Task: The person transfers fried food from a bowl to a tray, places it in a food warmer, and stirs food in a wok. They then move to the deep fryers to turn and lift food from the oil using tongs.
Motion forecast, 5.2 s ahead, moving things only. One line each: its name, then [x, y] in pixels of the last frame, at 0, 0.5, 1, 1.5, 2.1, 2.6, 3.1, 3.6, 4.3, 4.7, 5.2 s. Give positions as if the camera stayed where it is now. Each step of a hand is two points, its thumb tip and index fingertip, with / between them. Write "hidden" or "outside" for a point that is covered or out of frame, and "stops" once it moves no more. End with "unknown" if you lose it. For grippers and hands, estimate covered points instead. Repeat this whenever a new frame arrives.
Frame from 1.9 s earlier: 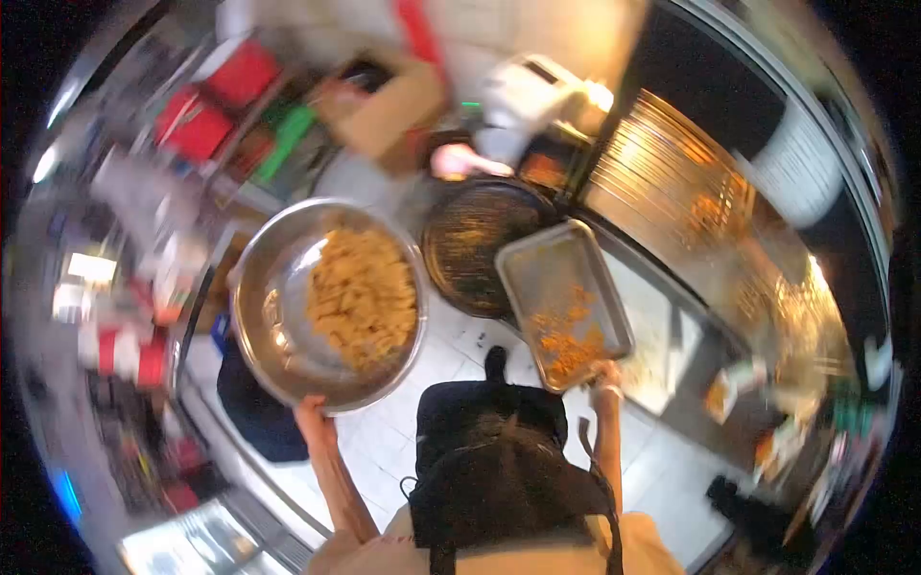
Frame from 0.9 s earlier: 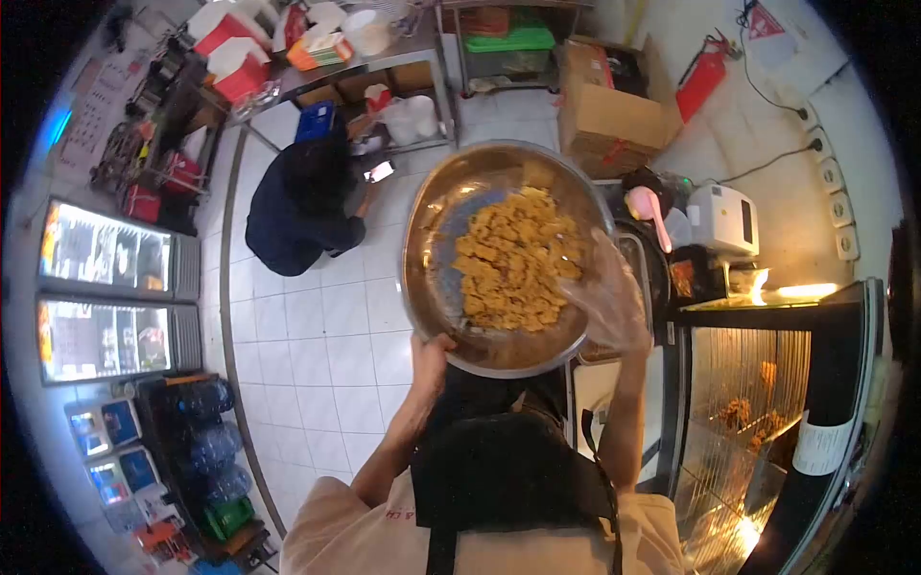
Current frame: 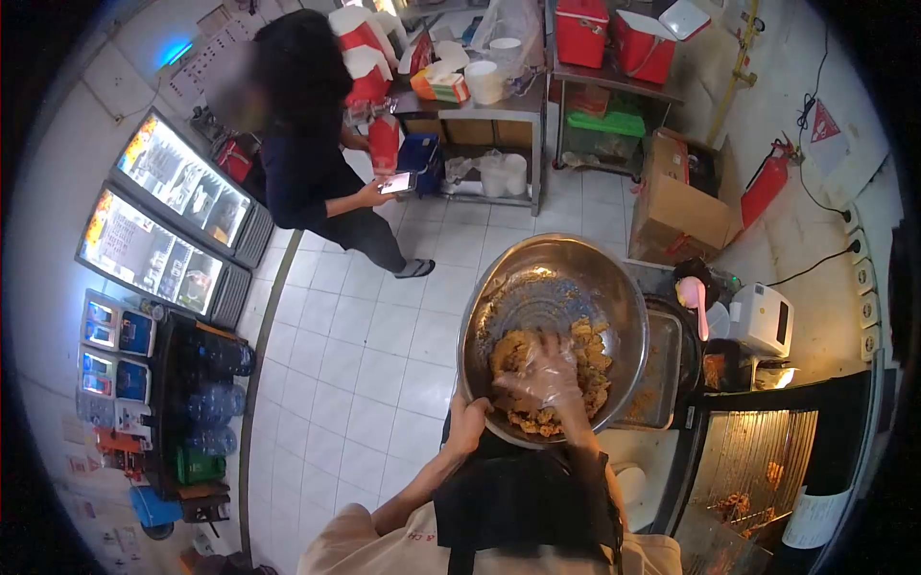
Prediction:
large steel mixing bowl: [553, 339] [532, 352] [526, 328] [517, 312] [517, 314] [518, 315] [513, 308] [522, 309] [611, 269] [601, 255] [603, 250]
left hand: [485, 402]/[485, 378] [468, 416]/[468, 398] [471, 402]/[469, 385] [466, 388]/[460, 364] [463, 390]/[451, 362] [460, 385]/[454, 363] [463, 383]/[448, 356] [464, 381]/[454, 360] [538, 308]/[531, 288] [533, 293]/[532, 273] [536, 299]/[531, 266]
right hand: [505, 383]/[533, 330] [487, 423]/[494, 371] [511, 405]/[540, 342] [526, 382]/[558, 323] [529, 393]/[545, 329] [519, 390]/[533, 338] [522, 391]/[536, 337] [523, 378]/[538, 336] [628, 318]/[630, 305] [681, 346]/[692, 338] [598, 293]/[628, 255]

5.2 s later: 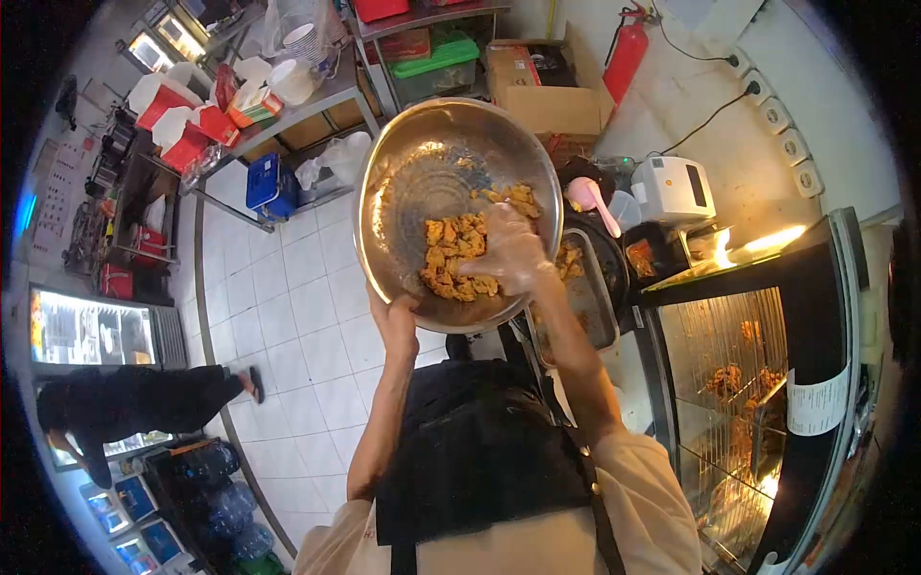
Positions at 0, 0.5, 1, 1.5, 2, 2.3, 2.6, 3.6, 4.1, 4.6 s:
large steel mixing bowl: [458, 214] [474, 224] [519, 197] [533, 205] [518, 199] [525, 202] [525, 213] [528, 212] [508, 211] [518, 216]
left hand: [410, 303]/[389, 269] [430, 304]/[408, 272] [453, 262]/[426, 224] [470, 253]/[446, 218] [460, 258]/[434, 221] [460, 268]/[432, 225] [455, 263]/[428, 235] [464, 266]/[436, 235] [446, 267]/[419, 239] [453, 285]/[432, 248]
right hand: [473, 261]/[488, 205] [453, 307]/[454, 270] [504, 283]/[508, 248] [550, 294]/[549, 272] [574, 314]/[575, 304] [553, 243]/[571, 206] [532, 239]/[533, 213] [520, 270]/[521, 242] [558, 281]/[560, 265] [576, 245]/[572, 239]

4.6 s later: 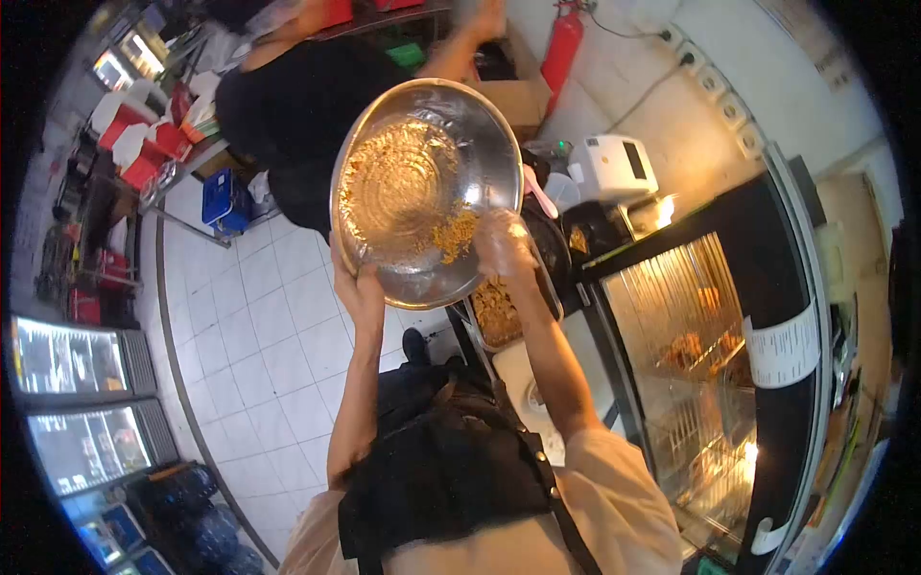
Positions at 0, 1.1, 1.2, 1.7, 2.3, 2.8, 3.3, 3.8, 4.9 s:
large steel mixing bowl: [427, 193] [368, 183] [373, 181] [381, 183] [363, 166] [427, 201] [451, 233] [488, 251] [491, 249]
rectangular metal tray: [505, 298] [505, 298] [505, 298] [508, 282] [570, 356] [680, 366] [718, 296] [711, 291] hidden
left hand: [369, 264]/[348, 231] [306, 253]/[300, 241] [307, 249]/[305, 238] [308, 230]/[314, 227] [295, 214]/[301, 212] [346, 234]/[356, 227] [368, 251]/[377, 243] [416, 261]/[422, 257] [721, 366]/[732, 347]
right hand: [501, 222]/[497, 217] [491, 271]/[513, 257] [491, 273]/[516, 261] [512, 343]/[511, 352] [533, 419]/[537, 416] [629, 390]/[629, 391] [686, 293]/[692, 289] [535, 443]/[531, 435] [616, 537]/[616, 532]

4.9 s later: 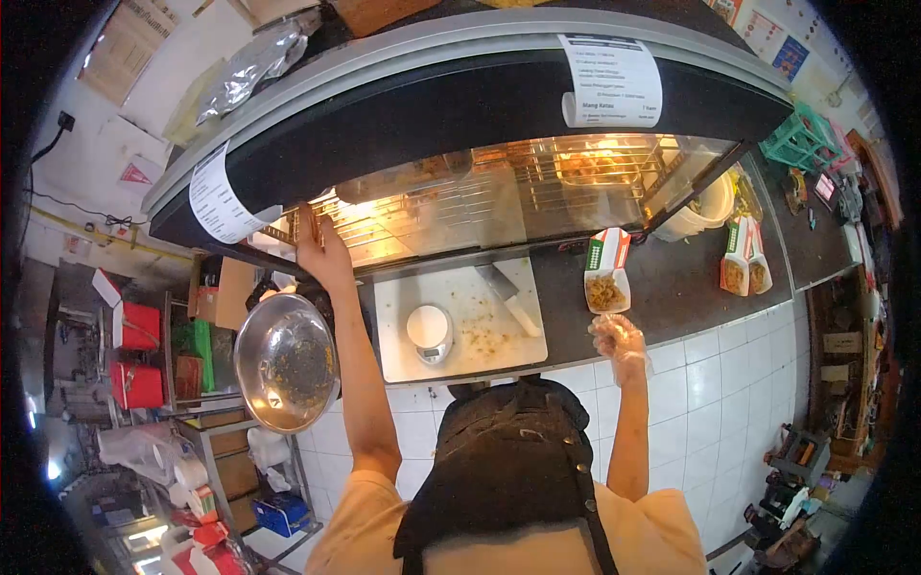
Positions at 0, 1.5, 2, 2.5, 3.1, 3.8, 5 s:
sliding glass warmer door: [468, 206] [476, 208] [434, 229] [374, 211] [368, 217] stops
left hand: [325, 216]/[313, 200] [474, 218]/[443, 190] [416, 224]/[368, 229] [345, 218]/[321, 222] [308, 240]/[302, 232] [508, 349]/[494, 317] [367, 340]/[359, 340]
right hand: [607, 324]/[605, 320] [578, 349]/[576, 345] [601, 348]/[597, 348] [620, 359]/[617, 359] [595, 345]/[590, 340] [492, 308]/[497, 294] [485, 354]/[480, 344]

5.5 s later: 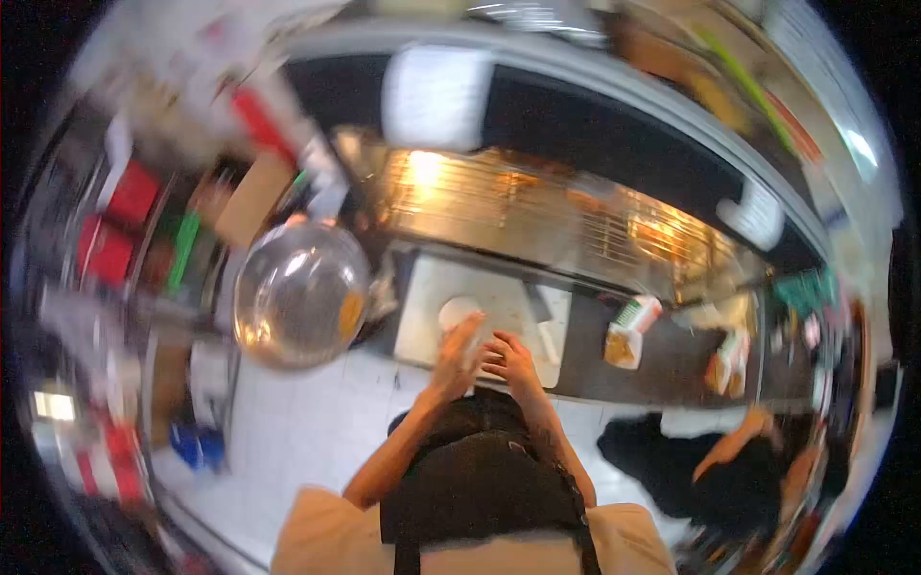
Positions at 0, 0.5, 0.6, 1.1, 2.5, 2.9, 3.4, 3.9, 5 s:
large steel mixing bowl: [301, 293] [298, 296] [294, 299] [234, 486] [95, 480] [78, 458] [62, 417] [55, 378] [63, 279]
left hand: [469, 345]/[467, 320] [374, 526]/[376, 521] [408, 562]/[413, 555] [301, 571]/[305, 563] [108, 504]/[108, 503] [86, 477]/[87, 476] [63, 436]/[64, 433] [55, 408]/[56, 406] [61, 318]/[61, 320]
right hand: [504, 340]/[497, 335] [337, 336]/[341, 336] [329, 349]/[335, 341] [236, 479]/[231, 473] [92, 480]/[95, 479] [76, 452]/[78, 452] [62, 417]/[63, 419] [56, 385]/[56, 386] [62, 290]/[63, 290]

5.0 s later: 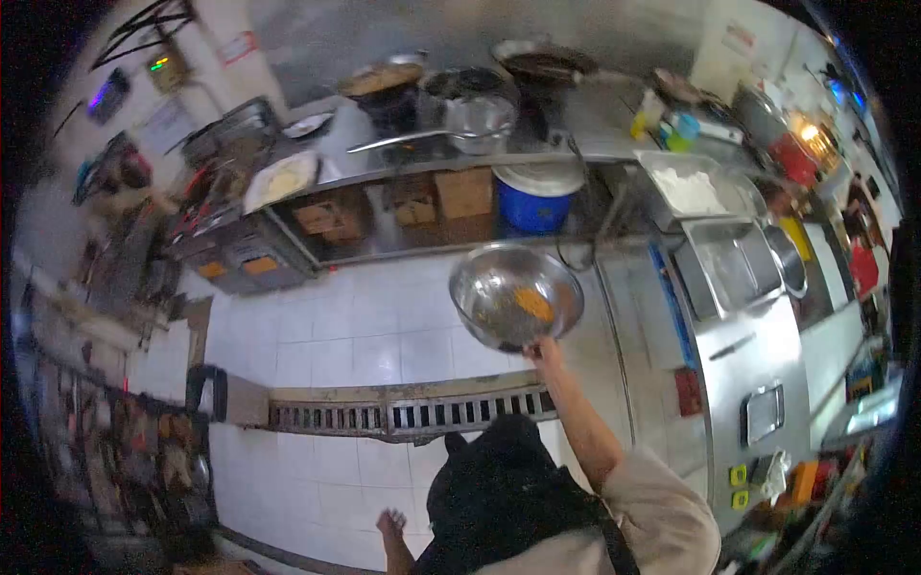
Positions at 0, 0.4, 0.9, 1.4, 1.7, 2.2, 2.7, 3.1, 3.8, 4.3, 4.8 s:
large steel mixing bowl: [515, 296] [535, 195] [563, 175] hidden hidden hidden hidden hidden hidden hidden hidden
dark kitchen tongs: hidden hidden hidden hidden [202, 208] [202, 208] [199, 213] [188, 198] stops
left hand: [383, 507]/[388, 512] [349, 366]/[352, 368] [365, 353]/[370, 361] [316, 364]/[319, 365] [243, 332]/[247, 332] [190, 320]/[193, 321] [176, 343]/[179, 340] [158, 271]/[161, 272] [166, 276]/[169, 278] [163, 318]/[168, 320] [167, 298]/[169, 300]
right hand: [538, 336]/[536, 336] [536, 225]/[536, 224] [537, 190]/[546, 187] [429, 248]/[428, 252] [271, 237]/[271, 241] [183, 235]/[190, 225] [192, 228]/[194, 230] [186, 211]/[187, 208] stops

